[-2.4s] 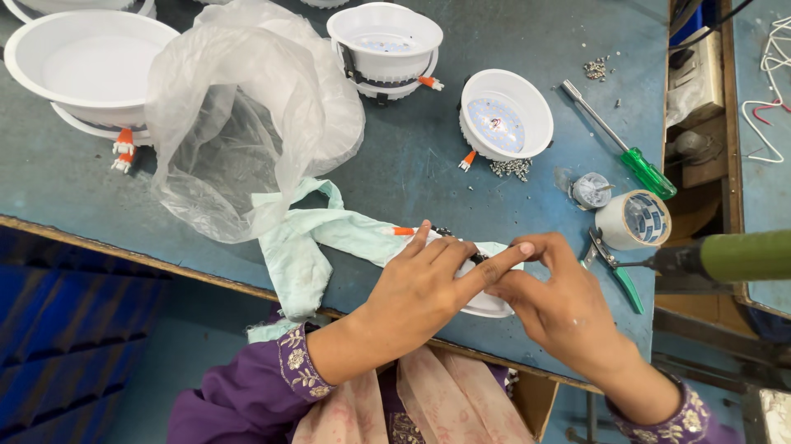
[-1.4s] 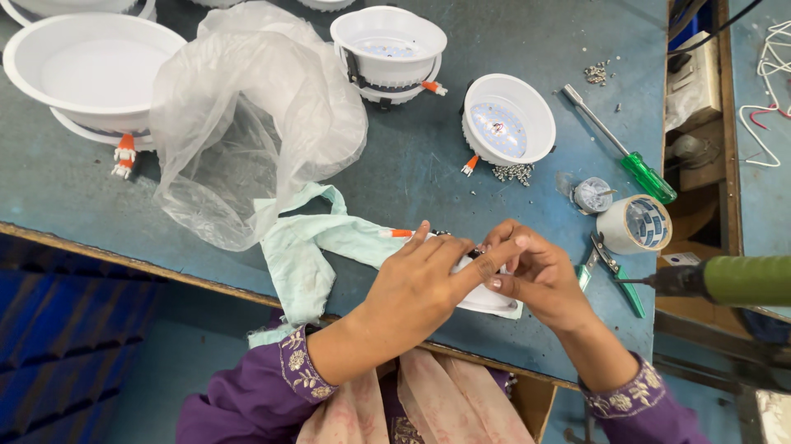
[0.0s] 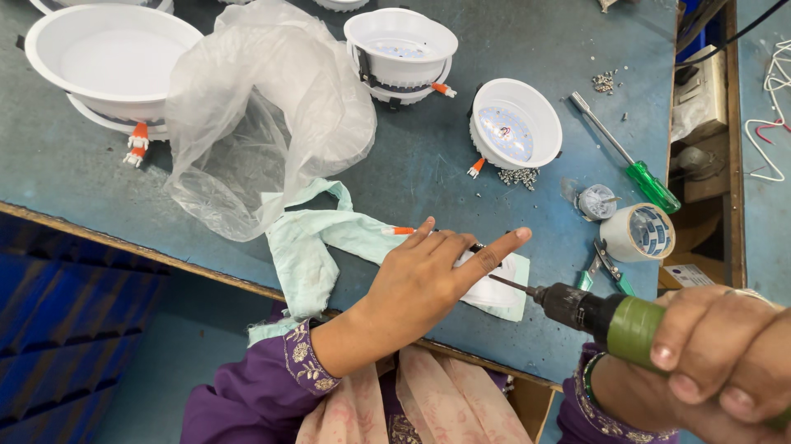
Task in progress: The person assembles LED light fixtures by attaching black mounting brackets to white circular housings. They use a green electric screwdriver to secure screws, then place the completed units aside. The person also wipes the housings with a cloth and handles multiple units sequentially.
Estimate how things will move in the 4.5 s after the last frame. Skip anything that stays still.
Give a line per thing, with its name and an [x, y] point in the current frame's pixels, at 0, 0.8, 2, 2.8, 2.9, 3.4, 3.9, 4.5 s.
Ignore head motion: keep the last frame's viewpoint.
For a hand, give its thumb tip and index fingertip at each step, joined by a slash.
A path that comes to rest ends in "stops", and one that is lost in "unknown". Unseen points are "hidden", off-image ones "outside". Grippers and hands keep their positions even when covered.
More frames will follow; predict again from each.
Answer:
white round light housing with black clips: [470, 274] [472, 275] [436, 217] [449, 244] [449, 246] [450, 258] [443, 271] [417, 276]
green electric screwdriver: [655, 333] [639, 315] [720, 294] stops
left hand: [471, 263]/[521, 225] [471, 266]/[526, 231] [425, 206]/[368, 126] [449, 272]/[460, 209] [426, 251]/[470, 198] [432, 270]/[458, 211] [416, 286]/[452, 241] [381, 285]/[422, 241]
right hand: [781, 437]/[742, 404] [771, 380]/[722, 381] [775, 314]/outside [484, 252]/[475, 210] [479, 256]/[471, 211] [457, 291]/[485, 235] [475, 242]/[484, 230] [415, 268]/[442, 257]

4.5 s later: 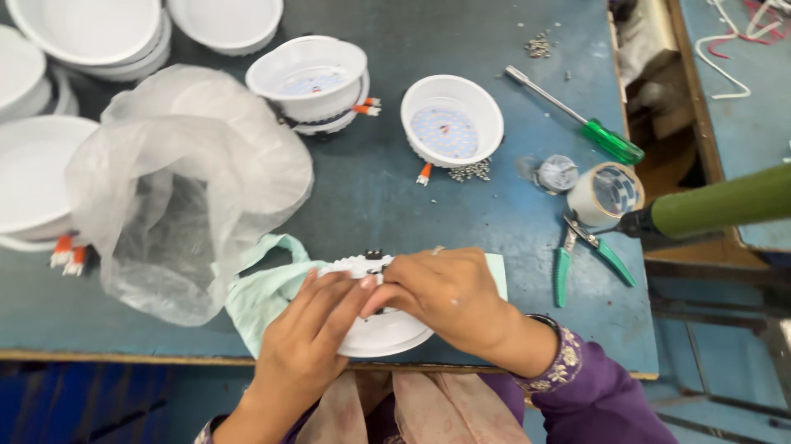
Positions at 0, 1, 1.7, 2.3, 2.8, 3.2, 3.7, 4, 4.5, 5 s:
white round light housing with black clips: [373, 308] [375, 305] [379, 304] [382, 299] [390, 288] [390, 288] [391, 288] [391, 287] [390, 286] [392, 292]
small metal screw: hidden hidden [469, 202] [466, 219] hidden hidden hidden hidden hidden hidden
left hand: [345, 322]/[367, 275] [335, 327]/[353, 260] [367, 310]/[381, 257] [370, 303]/[392, 248] [408, 293]/[409, 233] [411, 292]/[411, 233] [409, 290]/[413, 233] [403, 289]/[408, 231] [403, 288]/[406, 231] [374, 291]/[397, 234]
right hand: [368, 303]/[393, 284] [483, 179]/[483, 173] [472, 208]/[471, 197] [463, 221]/[463, 218] [430, 292]/[426, 280] [433, 289]/[428, 276] [431, 283]/[436, 269] [433, 283]/[438, 268] [429, 282]/[437, 262] [720, 304]/outside

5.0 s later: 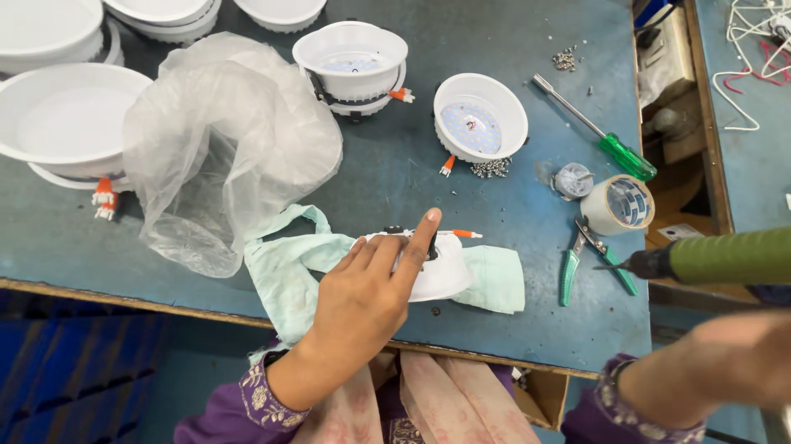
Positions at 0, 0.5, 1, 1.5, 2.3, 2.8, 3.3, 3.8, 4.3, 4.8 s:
white round light housing with black clips: [418, 266] [425, 256] [423, 256] [425, 254] [424, 249] [414, 226] [388, 285] [377, 299] [379, 292] [31, 22]
green electric screwdriver: [717, 258] [651, 220] [632, 232] [619, 227] [602, 148] [697, 118] [680, 216] [680, 227] [680, 246] [680, 246]
left hand: [398, 266]/[431, 210] [405, 257]/[435, 198] [409, 256]/[438, 195] [413, 255]/[445, 196] [418, 247]/[452, 188] [381, 224]/[413, 163] [357, 293]/[380, 274] [352, 322]/[358, 309] [354, 312]/[361, 295] outside
right hand: [737, 298]/outside [755, 168]/[709, 183] [587, 195]/[658, 97] [543, 200]/[616, 118] [491, 161]/[541, 90] [574, 108]/[656, 34] [663, 209]/[694, 187] [499, 363]/[466, 328] outside/[296, 418] [443, 285]/[438, 263]

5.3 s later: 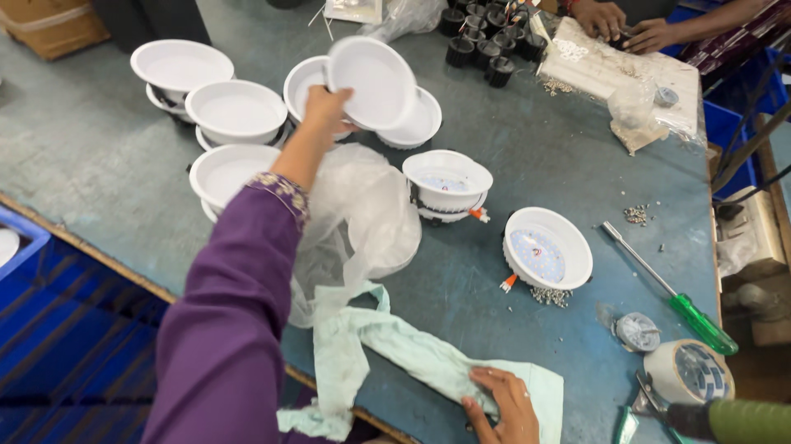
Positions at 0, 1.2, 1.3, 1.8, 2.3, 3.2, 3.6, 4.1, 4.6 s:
white round light housing with black clips: [370, 84] [407, 108] stops
mint green cloth: [395, 339] [418, 350] [429, 365] [400, 344] stops
translucent plastic bag of discs: [352, 222] [352, 222] [352, 222] [346, 222] [349, 219] [339, 214] [325, 210] [322, 227] [314, 221]
frosted white diffuser disc: hidden hidden hidden hidden hidden hidden hidden [464, 306] [435, 282]
frosted white diffuser disc: hidden hidden hidden hidden hidden hidden hidden [463, 310] [435, 286]
left hand: [364, 73]/[357, 72] [437, 299]/[457, 263] [418, 354]/[440, 325] [347, 259]/[367, 231] [345, 201]/[348, 195] [351, 207]/[344, 192] [305, 218]/[289, 194] [449, 297]/[435, 266] [412, 224]/[416, 194]

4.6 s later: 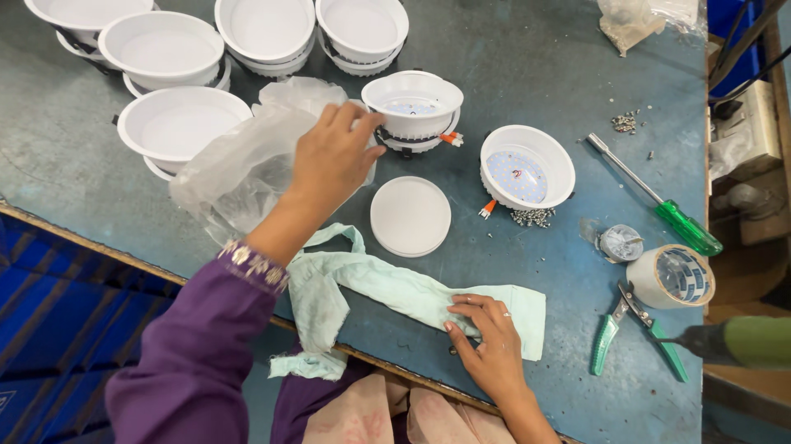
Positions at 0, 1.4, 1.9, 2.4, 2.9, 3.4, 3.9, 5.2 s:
white round light housing with LED board: [412, 104] [474, 318] [476, 319] [475, 318] [476, 316] [476, 316] [476, 315] [469, 321]
mint green cloth: [377, 281] [358, 279] [350, 262] [366, 272] [332, 263] stops
frosted white diffuser disc: [410, 215] [410, 215] [410, 215] [410, 215] [411, 213] [390, 190] [331, 263] [492, 304]
left hand: [381, 156]/[380, 121] [346, 301]/[352, 256] [337, 250]/[338, 243] [392, 255]/[396, 247] [395, 253]/[399, 239] [340, 189]/[348, 193] [272, 252]/[288, 252] [437, 307]/[441, 269]
right hand: [449, 325]/[451, 310] [511, 324]/[523, 301] [516, 327]/[527, 303] [514, 323]/[526, 301] [514, 321]/[526, 298] [516, 317]/[530, 294] [517, 314]/[530, 293] [528, 361]/[545, 293]

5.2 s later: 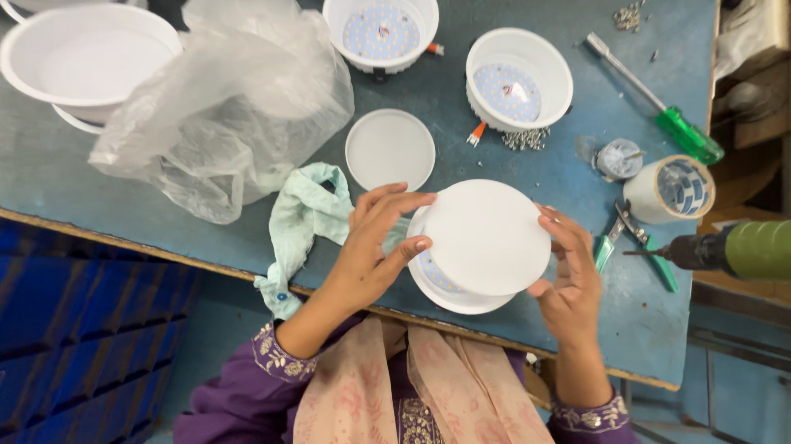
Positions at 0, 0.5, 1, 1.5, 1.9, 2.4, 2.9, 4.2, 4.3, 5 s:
white round light housing with LED board: [463, 257] [469, 251] [472, 255] [468, 258] [469, 258] [468, 259] [489, 214] [477, 255] [476, 255] [469, 261]
frosted white diffuser disc: [487, 237] [469, 253] [472, 253] [468, 255] [470, 256] [468, 260] [483, 231] hidden hidden hidden
left hand: [429, 246]/[430, 206] [427, 271]/[432, 231] [431, 271]/[439, 225] [434, 283]/[437, 245] [465, 300]/[463, 269] [425, 227]/[424, 206] [415, 210]/[434, 190] [451, 256]/[488, 219] [453, 259]/[485, 220] [453, 262]/[478, 231]
right hand: [526, 291]/[541, 220] [500, 304]/[517, 240] [501, 307]/[517, 249] [500, 301]/[508, 255] [486, 303]/[486, 282] [520, 249]/[526, 243] [519, 221]/[541, 179] [500, 250]/[514, 237] [501, 240]/[514, 238] [492, 260]/[505, 249]

